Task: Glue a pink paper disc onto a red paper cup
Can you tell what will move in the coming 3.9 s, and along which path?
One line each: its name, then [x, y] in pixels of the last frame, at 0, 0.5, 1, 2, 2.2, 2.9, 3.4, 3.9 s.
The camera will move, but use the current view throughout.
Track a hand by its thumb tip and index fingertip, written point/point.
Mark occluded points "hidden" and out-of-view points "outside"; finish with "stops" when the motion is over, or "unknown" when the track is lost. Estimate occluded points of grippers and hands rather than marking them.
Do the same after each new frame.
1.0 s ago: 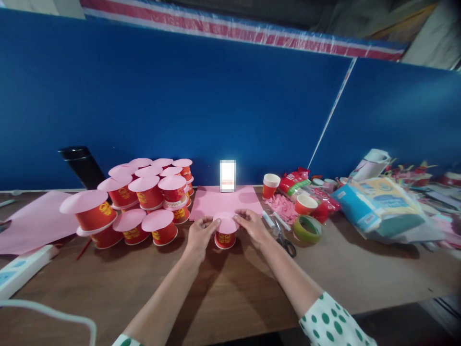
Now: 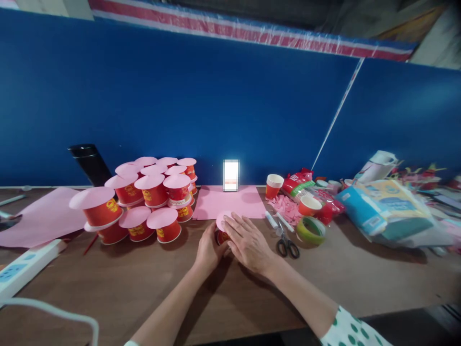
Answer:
right hand: [231, 240]/[220, 222] [232, 243]/[220, 227] [237, 239]/[228, 217] [242, 233]/[235, 215] [241, 231]/[233, 214] [242, 245]/[231, 224] [238, 245]/[227, 227] [240, 238]/[243, 217]

